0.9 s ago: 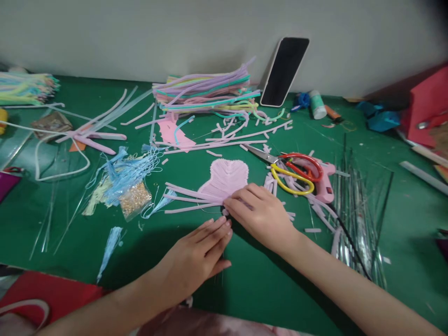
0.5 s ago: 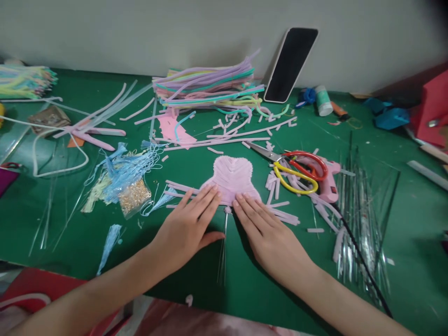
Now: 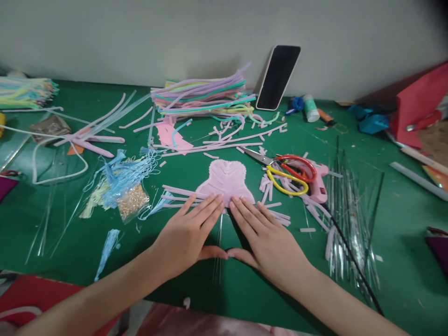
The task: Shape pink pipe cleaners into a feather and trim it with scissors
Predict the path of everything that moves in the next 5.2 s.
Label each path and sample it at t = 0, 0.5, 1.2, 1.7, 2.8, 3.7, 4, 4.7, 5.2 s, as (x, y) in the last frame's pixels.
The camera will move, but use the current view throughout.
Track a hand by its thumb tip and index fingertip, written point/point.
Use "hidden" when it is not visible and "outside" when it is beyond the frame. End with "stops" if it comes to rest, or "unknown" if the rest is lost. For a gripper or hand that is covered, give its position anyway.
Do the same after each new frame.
left hand: (229, 254)/(226, 204) (230, 257)/(223, 205) (239, 240)/(235, 201) (236, 243)/(238, 205) (225, 242)/(229, 201) (198, 245)/(201, 196) (193, 210)/(203, 196) (207, 213)/(213, 202) (206, 216)/(211, 203)
right hand: (227, 250)/(229, 206) (227, 247)/(230, 204) (261, 211)/(255, 209) (280, 234)/(259, 214) (263, 221)/(254, 215) (264, 216)/(252, 211) (230, 206)/(221, 201) (222, 215)/(216, 201) (216, 220)/(216, 200)

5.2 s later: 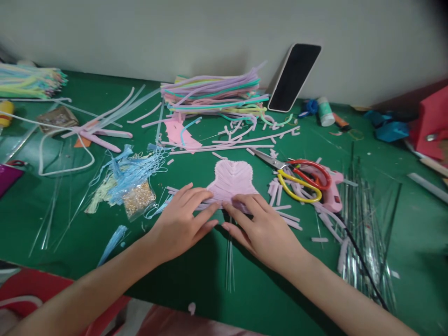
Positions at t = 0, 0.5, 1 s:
left hand: (214, 220)/(219, 206) (212, 218)/(218, 203) (196, 205)/(202, 202)

